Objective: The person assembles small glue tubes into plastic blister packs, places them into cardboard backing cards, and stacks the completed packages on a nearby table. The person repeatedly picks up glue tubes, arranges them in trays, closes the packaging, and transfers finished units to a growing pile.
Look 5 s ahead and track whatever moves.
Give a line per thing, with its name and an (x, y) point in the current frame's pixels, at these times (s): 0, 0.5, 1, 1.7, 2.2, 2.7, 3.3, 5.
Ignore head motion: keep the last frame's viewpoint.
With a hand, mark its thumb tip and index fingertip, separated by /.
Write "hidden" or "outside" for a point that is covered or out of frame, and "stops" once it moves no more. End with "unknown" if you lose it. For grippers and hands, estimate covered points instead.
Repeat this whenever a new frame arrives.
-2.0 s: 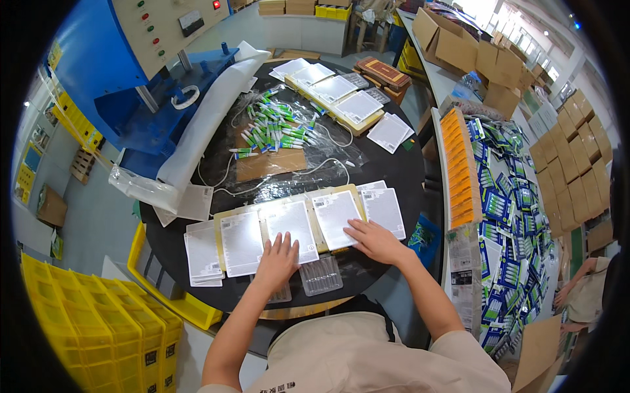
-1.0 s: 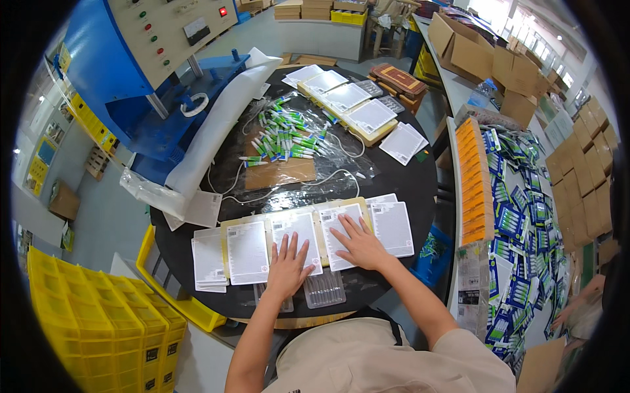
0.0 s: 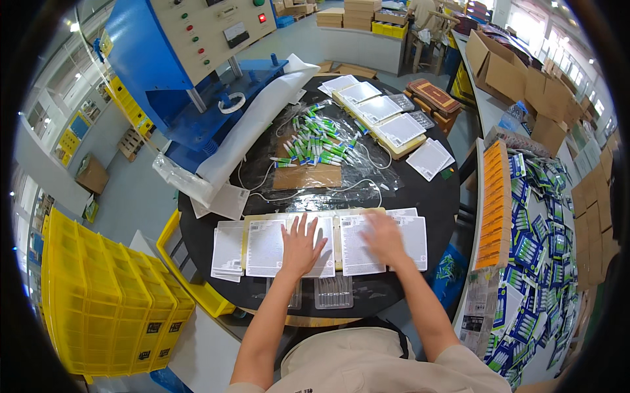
round black turntable: (319, 181) (319, 178) (326, 183) (317, 192) (312, 192) (314, 190) (333, 189) (333, 189)
super glue pack with white back: (379, 109) (379, 109) (379, 109) (353, 229) (341, 215) (281, 238) (370, 223) (436, 314)
super glue pack with white back: (402, 130) (402, 130) (402, 130) (402, 130) (402, 130) (402, 130) (356, 225) (458, 254)
super glue pack with white back: (359, 93) (359, 93) (359, 93) (359, 93) (359, 93) (359, 93) (358, 254) (409, 276)
left hand: (322, 241)/(314, 221) (245, 314)/(255, 311) (259, 333)/(264, 332) (227, 295)/(237, 286) (208, 279)/(222, 273) (209, 278)/(218, 271) (335, 285)/(341, 269) (416, 248)/(423, 258)
right hand: (368, 233)/(372, 215) (455, 231)/(446, 232) (383, 310)/(377, 315) (350, 272)/(348, 247) (340, 257)/(337, 247) (279, 276)/(277, 261) (371, 259)/(373, 250) (490, 296)/(483, 295)

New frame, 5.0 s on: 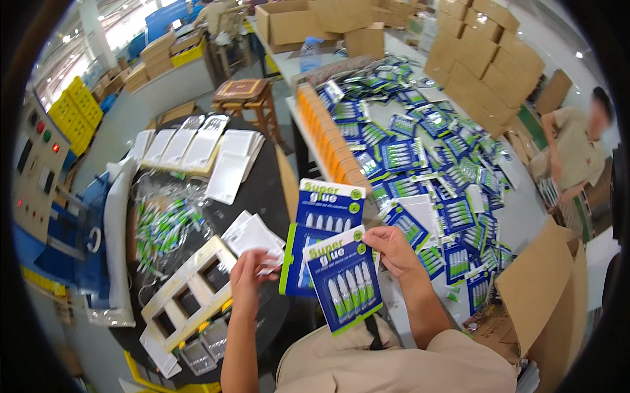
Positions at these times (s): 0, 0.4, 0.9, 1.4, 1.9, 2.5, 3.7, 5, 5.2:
clear plastic blister tray: (198, 356) (198, 356) (198, 358) (204, 348) (202, 350) (160, 328) (165, 323) stops
clear plastic blister tray: (219, 339) (219, 339) (220, 338) (224, 333) (224, 329) (190, 301) stops
clear plastic blister tray: hidden hidden hidden hidden hidden (232, 334) (220, 333) (214, 274) (214, 274)
green glue tube: hidden hidden hidden hidden hidden hidden hidden (142, 276) (150, 318)
green glue tube: hidden hidden hidden hidden hidden hidden hidden (145, 266) (152, 315)
left hand: (247, 253)/(265, 254) (233, 339)/(238, 338) (215, 375)/(205, 368) (213, 362)/(212, 360) (208, 363)/(208, 361) (179, 349)/(177, 347) (246, 345)/(208, 337) (147, 290)/(144, 287) (162, 330)/(155, 324)
right hand: (367, 235)/(360, 238) (457, 209)/(454, 202) (244, 357)/(234, 348) (243, 342)/(238, 339) (239, 343)/(231, 338) (205, 314)/(202, 311) (233, 338)/(231, 336) (164, 271)/(158, 267) (175, 323)/(165, 319)

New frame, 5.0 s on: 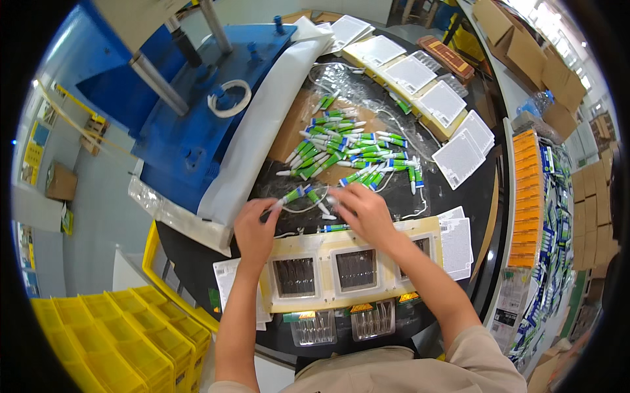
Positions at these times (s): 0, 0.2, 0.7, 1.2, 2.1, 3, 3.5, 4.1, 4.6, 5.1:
green glue tube: (291, 196) (276, 265) (280, 271) (279, 276) stops
green glue tube: (332, 199) (302, 274) (287, 270) (286, 276) stops
green glue tube: (317, 201) (317, 201) (317, 201) (322, 196) (294, 277) stops
green glue tube: hidden (292, 173) (292, 173) (294, 172) (289, 293) (303, 275) (302, 270) (302, 277) stops
green glue tube: hidden hidden hidden hidden (320, 169) (318, 276) (308, 271) stops
green glue tube: hidden hidden hidden hidden hidden hidden hidden (357, 164) (334, 255) (340, 263)
green glue tube: hidden hidden hidden hidden hidden hidden hidden (373, 189) (356, 266) (349, 263)
left hand: (278, 213)/(275, 206) (275, 280)/(272, 270) (286, 297)/(286, 287) (288, 188)/(286, 176) (292, 306)/(294, 300) (312, 291)/(308, 287) (309, 296)/(306, 288) (349, 179)/(350, 170) (330, 249)/(339, 236) (347, 285)/(344, 268)
right hand: (338, 211)/(333, 201) (316, 286)/(305, 277) (300, 286)/(291, 274) (329, 206)/(331, 201) (333, 189)/(327, 181) (330, 285)/(320, 276) (323, 283)/(313, 271) (374, 197)/(371, 187) (352, 273)/(354, 263) (376, 191)/(384, 195)

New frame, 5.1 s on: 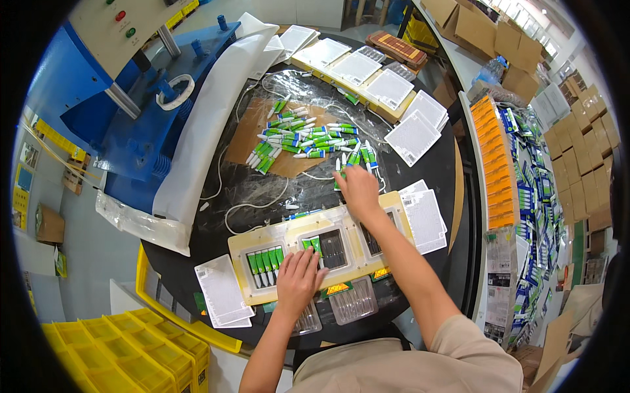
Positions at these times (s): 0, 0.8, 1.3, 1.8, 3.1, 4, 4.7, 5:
green glue tube: (338, 177) (323, 245) (327, 250) stops
green glue tube: (346, 170) (346, 170) (347, 172) (333, 244) stops
green glue tube: hidden hidden hidden (288, 152) (339, 243) hidden hidden hidden
green glue tube: hidden hidden hidden (356, 161) (389, 221) (460, 233) (454, 284) (439, 289)
left hand: (322, 271)/(316, 255) (324, 280)/(315, 255) (301, 211)/(297, 197) (304, 164)/(302, 161) (337, 264)/(338, 249) (370, 269)/(368, 257) (441, 276)/(430, 279) (439, 290)/(435, 288)
right hand: (335, 178)/(344, 181) (335, 267)/(327, 255) (343, 168)/(350, 170) (343, 269)/(335, 256) (398, 220)/(397, 214) (461, 244)/(463, 235) (453, 291)/(455, 281) (446, 290)/(440, 283)

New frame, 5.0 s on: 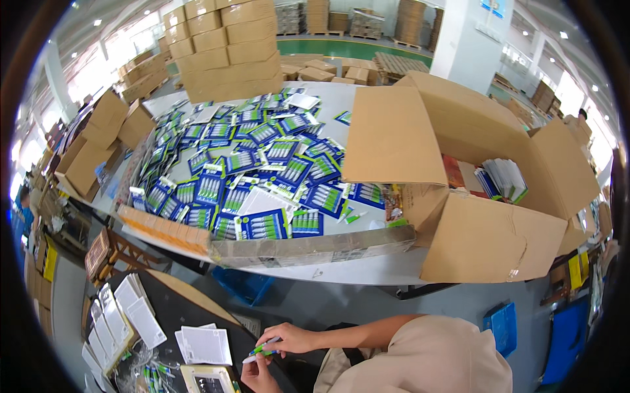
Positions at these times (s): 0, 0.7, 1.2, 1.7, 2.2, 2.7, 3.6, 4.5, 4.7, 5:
green glue tube: hidden hidden (172, 383) (175, 384) outside stops
green glue tube: (165, 370) (165, 370) (166, 367) (173, 360) (207, 390) outside stops
green glue tube: hidden hidden hidden hidden hidden hidden outside (203, 390) (204, 390) outside
green glue tube: hidden hidden hidden hidden hidden hidden (183, 369) (269, 371) (295, 368) (236, 376)
left hand: (259, 355)/(261, 352) outside/(272, 391) (179, 377)/(172, 380) (185, 388)/(179, 386) outside outside outside (229, 389)/(218, 383) (230, 392)/(221, 385) (242, 391)/(226, 385)
right hand: (261, 347)/(257, 347) (275, 291)/(274, 293) (164, 358)/(166, 351) (174, 356)/(171, 353) (230, 387)/(216, 389) (215, 384)/(208, 386) (181, 364)/(176, 361) (327, 383)/(326, 386) (279, 368)/(282, 372) (224, 377)/(225, 377)

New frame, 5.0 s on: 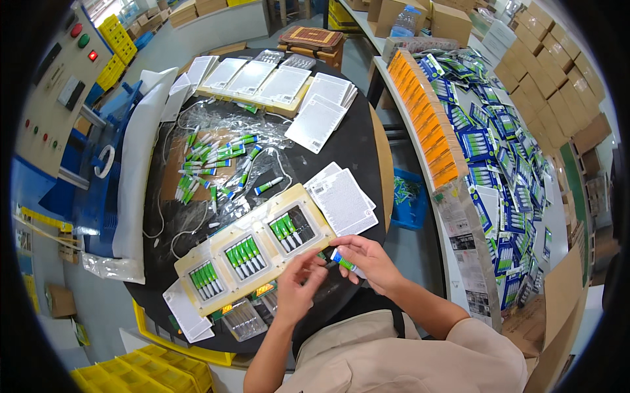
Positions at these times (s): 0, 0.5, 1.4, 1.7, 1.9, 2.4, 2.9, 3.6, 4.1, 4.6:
green glue tube: (345, 262) (332, 282) (333, 297) (334, 299) (335, 299) (329, 300) (325, 301) (348, 281) hidden hidden
left hand: (323, 271)/(319, 251) (313, 282)/(320, 271) (302, 294)/(324, 286) (296, 295)/(325, 286) (297, 294)/(326, 287) (317, 299)/(325, 288) (283, 299)/(318, 290) (309, 302)/(309, 290) (264, 254)/(267, 253) (246, 174)/(242, 176)
right hand: (340, 250)/(330, 246) (338, 282)/(331, 274) (345, 295)/(338, 288) (347, 297)/(340, 290) (349, 296)/(342, 288) (345, 298)/(338, 293) (340, 298)/(333, 291) (365, 282)/(358, 277) (408, 245)/(412, 241) (378, 276)/(374, 276)

